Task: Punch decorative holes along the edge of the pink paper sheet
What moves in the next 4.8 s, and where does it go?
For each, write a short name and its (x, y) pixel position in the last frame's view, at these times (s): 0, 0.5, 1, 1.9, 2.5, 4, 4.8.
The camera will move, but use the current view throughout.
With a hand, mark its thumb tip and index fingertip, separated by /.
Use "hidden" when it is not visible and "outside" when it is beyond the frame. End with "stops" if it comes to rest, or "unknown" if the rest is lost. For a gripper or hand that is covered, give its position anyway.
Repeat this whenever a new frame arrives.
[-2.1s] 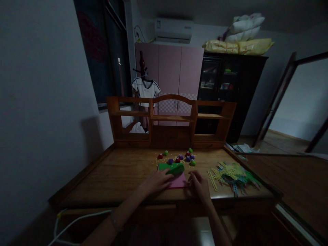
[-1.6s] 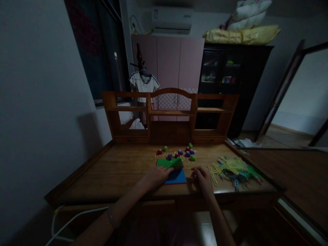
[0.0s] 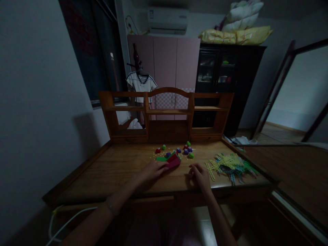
left hand: (168, 168)/(171, 166) (166, 165)/(169, 162) (168, 182)/(170, 167) (169, 181)/(170, 172) (166, 167)/(170, 164) (165, 168)/(163, 171) (167, 171)/(166, 173)
right hand: (193, 165)/(191, 168) (193, 165)/(191, 168) (193, 165)/(191, 168) (194, 165)/(191, 168) (186, 170)/(183, 167) (185, 174)/(180, 169) (183, 174)/(179, 169)

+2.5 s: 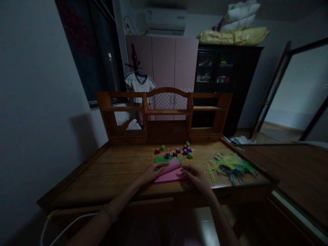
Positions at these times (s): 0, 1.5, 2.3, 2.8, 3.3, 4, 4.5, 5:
pink paper sheet: (171, 174) (169, 174) (171, 176) (171, 177) (171, 176) (173, 177) (198, 175) (208, 175)
left hand: (165, 168)/(170, 165) (164, 169)/(163, 172) (166, 173)/(166, 174) (166, 169)/(166, 172) (167, 171)/(169, 172) (162, 176)/(173, 163) (170, 182)/(174, 175) (174, 183)/(176, 174)
right hand: (186, 171)/(182, 168) (184, 175)/(179, 170) (183, 175)/(178, 169) (183, 175)/(178, 171) (182, 175)/(178, 172) (182, 169)/(185, 162) (217, 167)/(221, 157) (237, 172)/(244, 157)

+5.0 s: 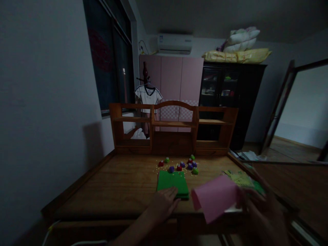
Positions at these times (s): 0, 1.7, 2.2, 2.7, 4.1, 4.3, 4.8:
pink paper sheet: (216, 197) (159, 175) (156, 178) (152, 182) (157, 193) stops
purple craft punch: (171, 169) (171, 169) (172, 161) stops
red craft punch: (179, 168) (179, 168) (178, 166) (177, 164) (177, 160) stops
left hand: (179, 202)/(181, 192) (158, 165)/(160, 170) unknown
right hand: (248, 196)/(254, 180) (180, 164)/(177, 157) (173, 158)/(170, 159) (177, 156)/(177, 161) (179, 158)/(178, 165) (179, 157)/(178, 162) (181, 155)/(177, 158)

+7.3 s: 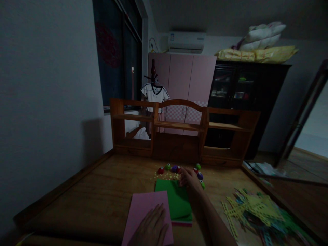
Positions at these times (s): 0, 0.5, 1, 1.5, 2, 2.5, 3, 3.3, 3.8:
left hand: (167, 228)/(169, 211) (168, 229)/(167, 211) (165, 234)/(169, 212) (167, 242)/(168, 212) (160, 231)/(165, 214) (157, 239)/(167, 213) (153, 237)/(167, 213) (154, 236)/(167, 213) (156, 235)/(167, 213)
right hand: (183, 168)/(179, 173) (184, 167)/(180, 169) (184, 167)/(181, 172) (185, 168)/(182, 172) (188, 166)/(185, 173) (189, 166)/(184, 172) (192, 165)/(187, 169) stops

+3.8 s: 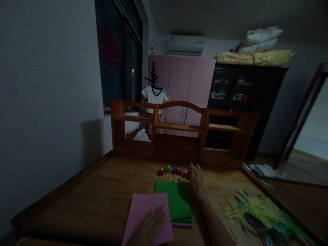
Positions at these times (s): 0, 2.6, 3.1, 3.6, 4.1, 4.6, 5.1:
pink paper sheet: (148, 218) (157, 199) (167, 181) (167, 189) (171, 172) (169, 171) (165, 165)
left hand: (156, 237)/(167, 215) (182, 209)/(187, 198) (199, 200)/(197, 187) (156, 158)/(156, 158) (162, 160)/(163, 161) (163, 164)/(162, 167) (156, 160)/(157, 163)
right hand: (193, 166)/(188, 170) (176, 180)/(176, 183) unknown

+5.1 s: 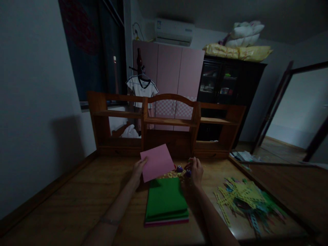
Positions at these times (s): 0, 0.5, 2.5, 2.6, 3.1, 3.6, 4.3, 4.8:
pink paper sheet: (157, 162) (139, 156) (159, 172) (160, 172) (161, 176) (161, 175) (160, 176) (160, 178)
purple craft punch: (179, 169) (179, 169) (181, 161) (181, 162) (181, 166) (181, 166) (180, 167) (177, 165)
left hand: (148, 158)/(150, 161) (141, 159)/(142, 158) (155, 162)/(154, 165) (155, 163)/(154, 165) (157, 164)/(156, 166) stops
right hand: (195, 160)/(190, 161) (186, 163)/(184, 160) (181, 162)/(181, 159) (181, 161)/(180, 160) (182, 160)/(181, 166) unknown

